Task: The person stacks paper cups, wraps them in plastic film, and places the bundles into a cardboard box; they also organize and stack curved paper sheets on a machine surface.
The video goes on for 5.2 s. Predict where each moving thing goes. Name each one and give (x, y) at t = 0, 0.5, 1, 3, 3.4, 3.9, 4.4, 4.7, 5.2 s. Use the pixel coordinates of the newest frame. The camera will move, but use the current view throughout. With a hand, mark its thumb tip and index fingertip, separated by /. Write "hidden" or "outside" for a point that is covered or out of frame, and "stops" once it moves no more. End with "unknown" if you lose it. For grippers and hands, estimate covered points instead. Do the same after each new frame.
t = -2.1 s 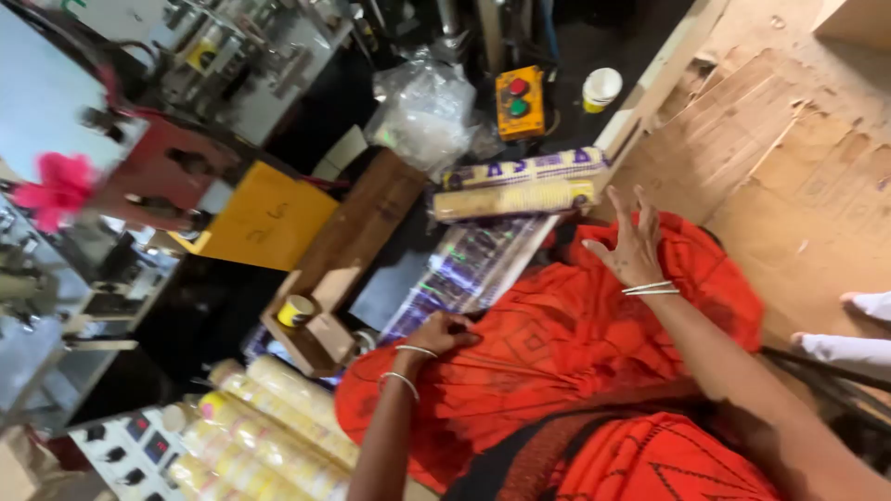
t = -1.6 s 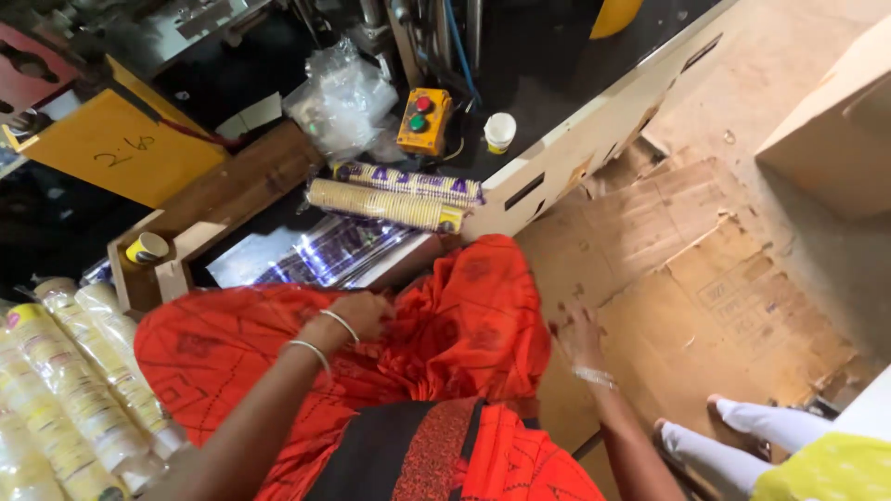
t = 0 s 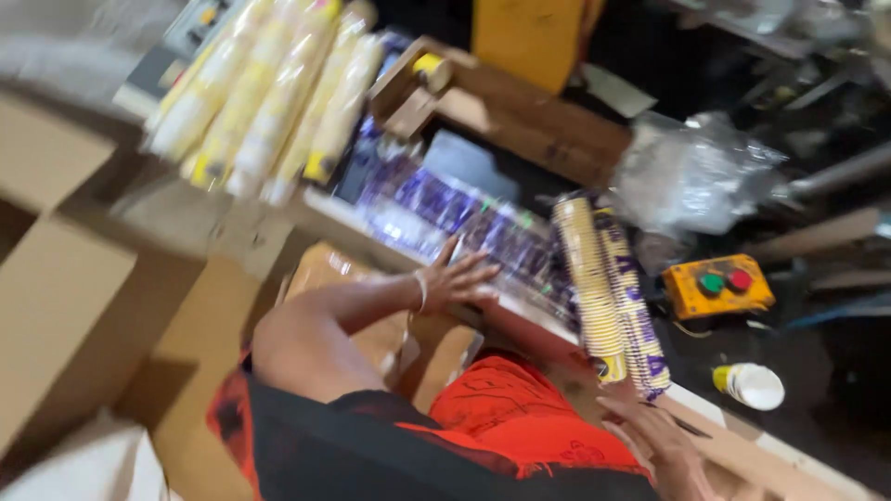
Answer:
stool with taped cardboard seat: (365, 317) (365, 317) (330, 266) (206, 440) stops
cup stack in purple-printed sleeve: (344, 109) (344, 109) (344, 109) (344, 109) (342, 114) (306, 98) (371, 133) (611, 193) (634, 249)
left hand: (442, 303)/(502, 290) (514, 421)/(536, 403) (211, 323)/(198, 324) (112, 439)/(98, 427) (213, 218)/(215, 206) (287, 125)/(294, 108) (362, 154)/(385, 140) (420, 183)/(440, 185) (459, 254)/(470, 252)
right hand: (617, 431)/(609, 399) (466, 296)/(458, 287) (322, 255)/(315, 230) (296, 274)/(300, 265) (340, 141)/(365, 106) (338, 134)/(316, 121) (359, 187)/(404, 145) (601, 221)/(640, 178) (623, 244)/(669, 218)

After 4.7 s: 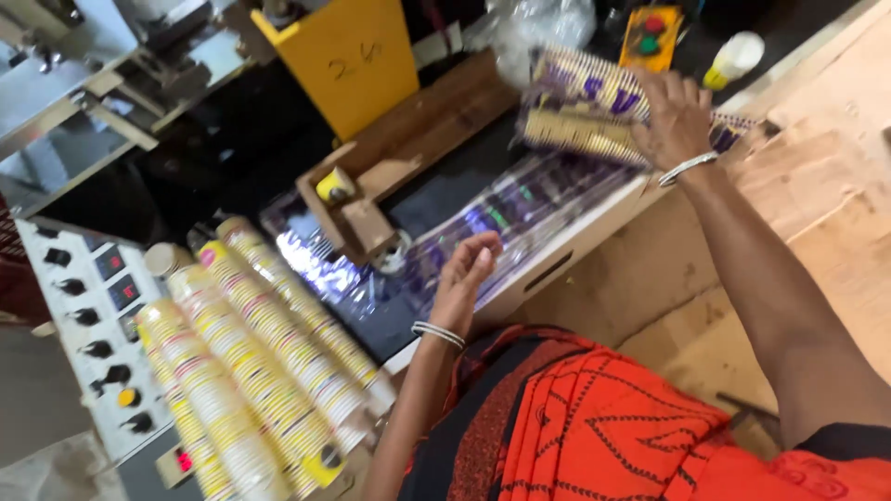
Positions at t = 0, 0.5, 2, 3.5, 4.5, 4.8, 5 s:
bundle of clear-wrapped cup stacks: (258, 369) (258, 369) (304, 363) outside outside outside outside
cup stack in purple-printed sleeve: (626, 97) (640, 143) stops
left hand: (487, 250)/(493, 236) (556, 270)/(554, 261) (269, 389)/(286, 358) outside outside outside outside
right hand: (632, 127)/(633, 66) (659, 126)/(671, 74) (351, 306)/(356, 288) (392, 456)/(379, 473) outside outside outside

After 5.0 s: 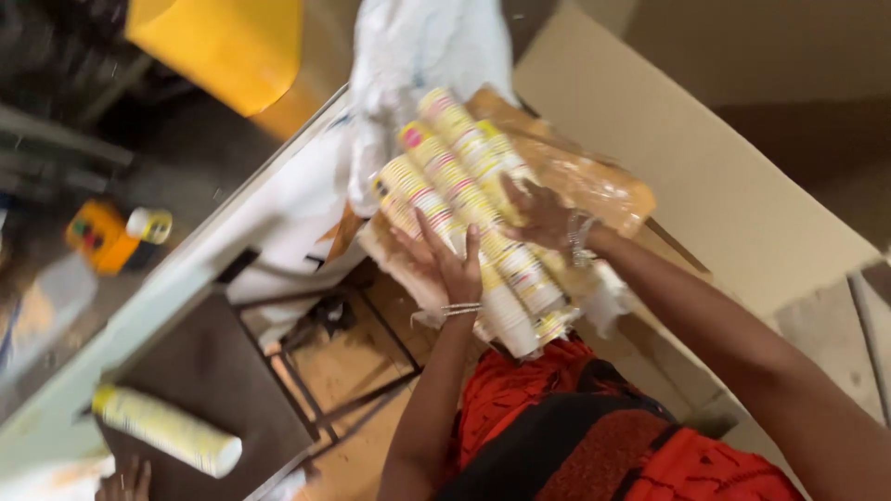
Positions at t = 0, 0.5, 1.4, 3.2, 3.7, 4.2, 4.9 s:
bundle of clear-wrapped cup stacks: (473, 216) (614, 224) hidden hidden hidden hidden hidden
left hand: (474, 229)/(415, 212) (731, 197)/(752, 148) outside outside outside outside outside
right hand: (504, 236)/(504, 176) (706, 280)/(726, 230) outside unknown

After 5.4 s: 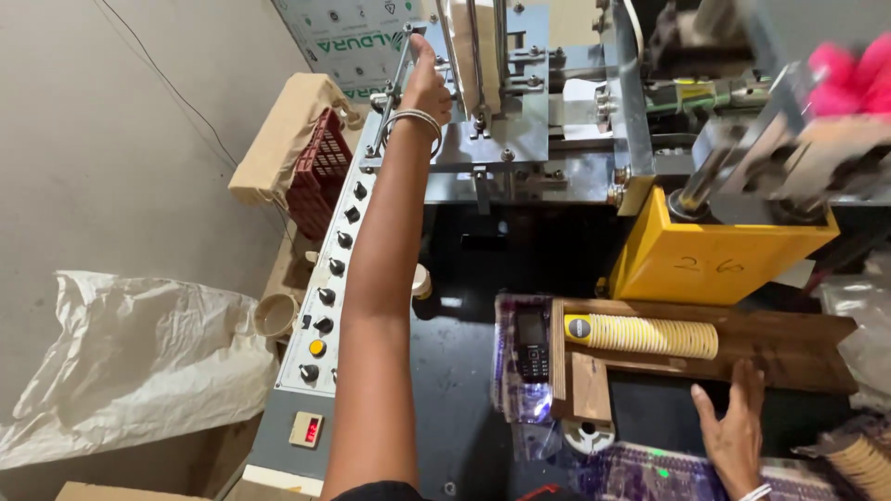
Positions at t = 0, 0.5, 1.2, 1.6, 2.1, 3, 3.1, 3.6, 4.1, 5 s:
cup stack in purple-printed sleeve: (863, 466) (863, 466) (863, 466) (863, 466) (863, 466) (863, 466) (863, 466) (863, 466) outside outside
left hand: (413, 35)/(424, 83) (405, 21)/(456, 66) outside outside/(409, 40) (400, 0)/(438, 45) (438, 67)/(459, 73) (455, 114)/(468, 104) (599, 437)/(609, 433) outside/(667, 465) outside
right hand: (698, 387)/(743, 364) (683, 392)/(724, 359) (665, 396)/(705, 363) (661, 398)/(703, 365) (662, 399)/(704, 366) (649, 371)/(683, 336) (649, 366)/(680, 330) (749, 482)/(782, 462) outside outside

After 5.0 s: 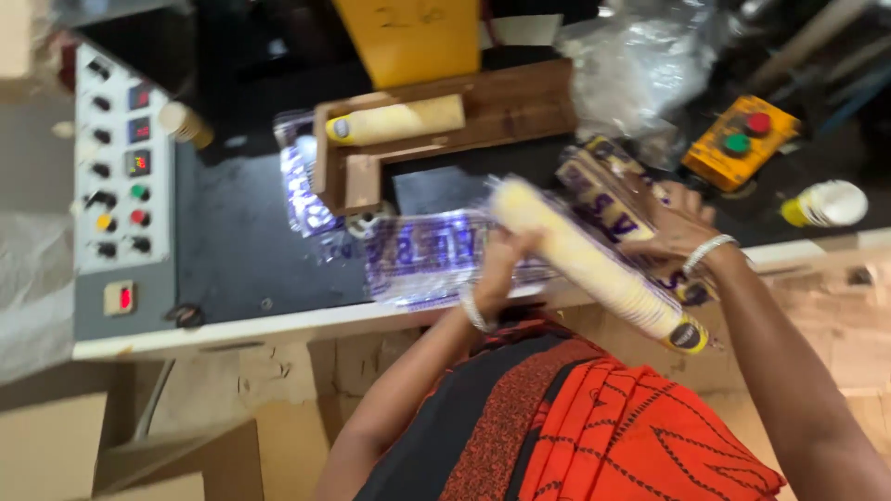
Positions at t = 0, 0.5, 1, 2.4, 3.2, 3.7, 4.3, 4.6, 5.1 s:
cup stack in purple-printed sleeve: (647, 209) (680, 193) hidden (270, 229) stops
cup stack in purple-printed sleeve: (599, 264) (259, 275) (232, 323) (201, 235) stops
cup stack in purple-printed sleeve: (620, 216) (647, 203) hidden (235, 229) stops
empty purple-printed plastic sleeve: hidden hidden hidden (473, 231) (513, 223) (503, 222) (492, 223) (512, 220) (438, 234)
left hand: (534, 236)/(537, 224) (222, 273)/(267, 258) (206, 310)/(233, 298) (430, 282)/(443, 235) (546, 204)/(541, 197) (509, 199)/(507, 191) (481, 212)/(477, 194) (473, 193)/(471, 194) (366, 180)/(373, 179)
right hand: (622, 258)/(634, 179) (629, 230)/(657, 138) unknown

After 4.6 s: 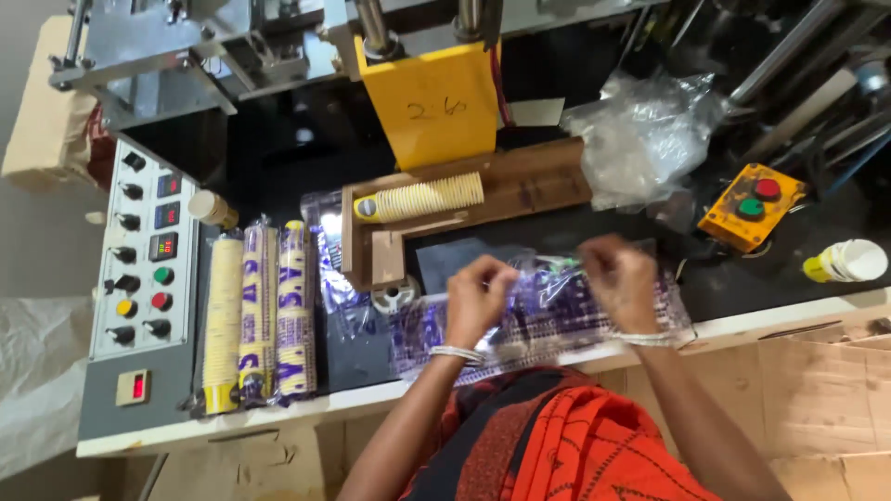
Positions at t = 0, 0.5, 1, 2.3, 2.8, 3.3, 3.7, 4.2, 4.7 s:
stack of yellow paper cups: hidden hidden hidden hidden hidden outside (518, 185) (510, 178) (587, 189)
empty purple-printed plastic sleeve: (546, 292) (486, 316) (507, 320) (544, 298) (530, 282) (541, 275) (549, 283) (549, 279) (560, 276)
left hand: (511, 270)/(508, 271) (429, 273)/(437, 273) (430, 311)/(431, 307) (442, 314)/(439, 319) (429, 303)/(427, 306) (437, 298)/(436, 301) (474, 269)/(464, 268) (494, 215)/(490, 219) (487, 245)/(494, 249)
right hand: (582, 260)/(581, 265) (498, 295)/(494, 282) (573, 300)/(565, 245) unknown

